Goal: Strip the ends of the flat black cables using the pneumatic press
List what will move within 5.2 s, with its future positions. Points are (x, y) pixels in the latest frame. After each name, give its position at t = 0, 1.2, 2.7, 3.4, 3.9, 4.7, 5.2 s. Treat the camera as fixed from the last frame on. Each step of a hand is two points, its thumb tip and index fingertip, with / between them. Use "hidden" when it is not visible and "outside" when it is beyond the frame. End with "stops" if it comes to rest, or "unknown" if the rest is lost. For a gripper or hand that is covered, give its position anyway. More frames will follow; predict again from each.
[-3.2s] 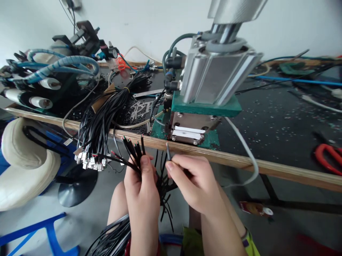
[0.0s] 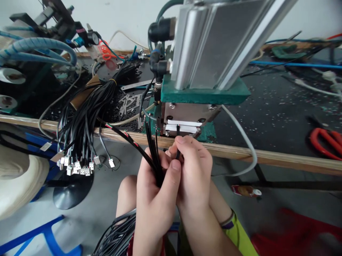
bundle of flat black cables: (158, 171) (152, 161) (139, 171) (156, 168) (147, 164) (134, 158) (135, 160)
left hand: (176, 156)/(168, 171) (159, 152)/(158, 160) (152, 152)/(150, 167) (171, 156)/(161, 160) unknown
right hand: (172, 134)/(173, 154) (171, 135)/(167, 153) (151, 166)/(157, 183) (168, 132)/(169, 156) unknown

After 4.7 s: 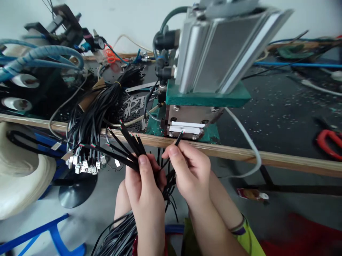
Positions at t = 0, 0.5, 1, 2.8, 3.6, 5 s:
bundle of flat black cables: (139, 158) (139, 160) (143, 178) (160, 161) (145, 173) (164, 170)
left hand: (146, 150)/(152, 160) (138, 158)/(145, 165) (160, 157)/(155, 174) unknown
right hand: (164, 143)/(163, 161) (154, 156)/(164, 169) (174, 155)/(168, 165) (174, 133)/(173, 153) (149, 156)/(155, 166) (175, 139)/(174, 159)

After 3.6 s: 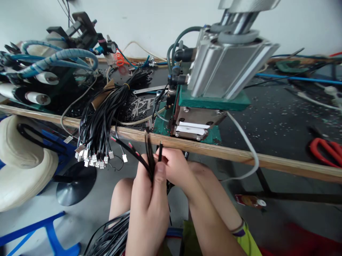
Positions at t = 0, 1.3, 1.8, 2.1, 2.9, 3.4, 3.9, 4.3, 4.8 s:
bundle of flat black cables: (151, 169) (171, 166) (174, 165) (174, 164) (156, 160) (136, 163) (157, 175) (168, 173) (174, 169)
left hand: (160, 158)/(164, 157) (185, 149)/(185, 168) (186, 146)/(185, 160) (188, 144)/(185, 160) (161, 152)/(165, 163) (141, 155)/(149, 157) (167, 155)/(162, 168) (184, 151)/(172, 171) (193, 145)/(178, 168)
right hand: (154, 154)/(160, 165) (182, 138)/(181, 156) (184, 136)/(189, 157) (184, 134)/(191, 157) (177, 147)/(174, 155) (160, 155)/(165, 166) (170, 150)/(169, 167) (179, 139)/(179, 155) (184, 133)/(187, 153)

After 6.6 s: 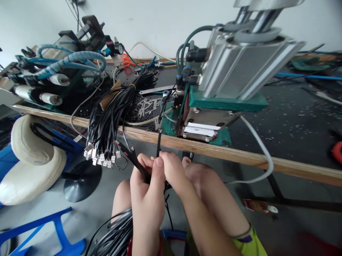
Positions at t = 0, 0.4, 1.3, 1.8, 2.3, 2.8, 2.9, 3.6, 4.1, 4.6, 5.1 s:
bundle of flat black cables: (146, 175) (161, 178) (182, 167) (179, 166) (160, 174) (142, 177) (143, 172) (165, 176) (180, 172) (183, 170) (184, 169)
left hand: (159, 151)/(155, 174) (178, 155)/(168, 185) (197, 148)/(191, 169) (194, 148)/(193, 164) (154, 149)/(164, 171) (138, 153)/(141, 169) (146, 154)/(146, 174) (179, 153)/(171, 170) (197, 155)/(185, 174) (196, 151)/(195, 165) (200, 148)/(192, 167)
right hand: (154, 158)/(159, 165) (176, 152)/(179, 174) (192, 131)/(194, 152) (191, 131)/(191, 151) (182, 155)/(180, 170) (156, 158)/(163, 171) (153, 160)/(161, 169) (180, 147)/(175, 158) (190, 143)/(200, 165) (191, 137)/(201, 161) (192, 138)/(203, 159)

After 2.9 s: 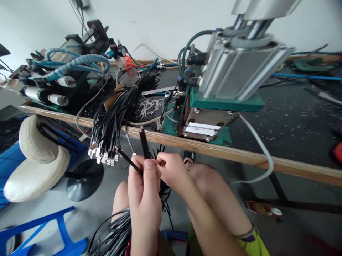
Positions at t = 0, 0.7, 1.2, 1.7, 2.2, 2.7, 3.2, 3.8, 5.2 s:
bundle of flat black cables: (145, 171) (167, 173) (181, 170) (184, 168) (185, 167) (175, 159) (160, 177) (157, 167) (186, 166)
left hand: (148, 152)/(148, 172) (180, 152)/(173, 168) (198, 153)/(187, 172) (197, 150)/(196, 163) (201, 147)/(193, 166) (183, 148)/(186, 163) (146, 151)/(157, 160) (161, 150)/(161, 169) unknown
right hand: (154, 160)/(163, 168) (181, 146)/(177, 156) (191, 142)/(201, 164) (192, 137)/(202, 159) (193, 137)/(204, 158) (190, 139)/(196, 159) (171, 155)/(177, 168) (161, 156)/(165, 166) (196, 137)/(197, 157)

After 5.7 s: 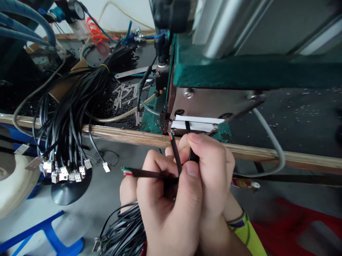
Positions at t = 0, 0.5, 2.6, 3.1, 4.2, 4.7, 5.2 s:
bundle of flat black cables: (171, 181) (163, 176) outside outside outside outside outside
right hand: (185, 134)/(187, 164) (179, 133)/(180, 165) outside outside outside outside unknown

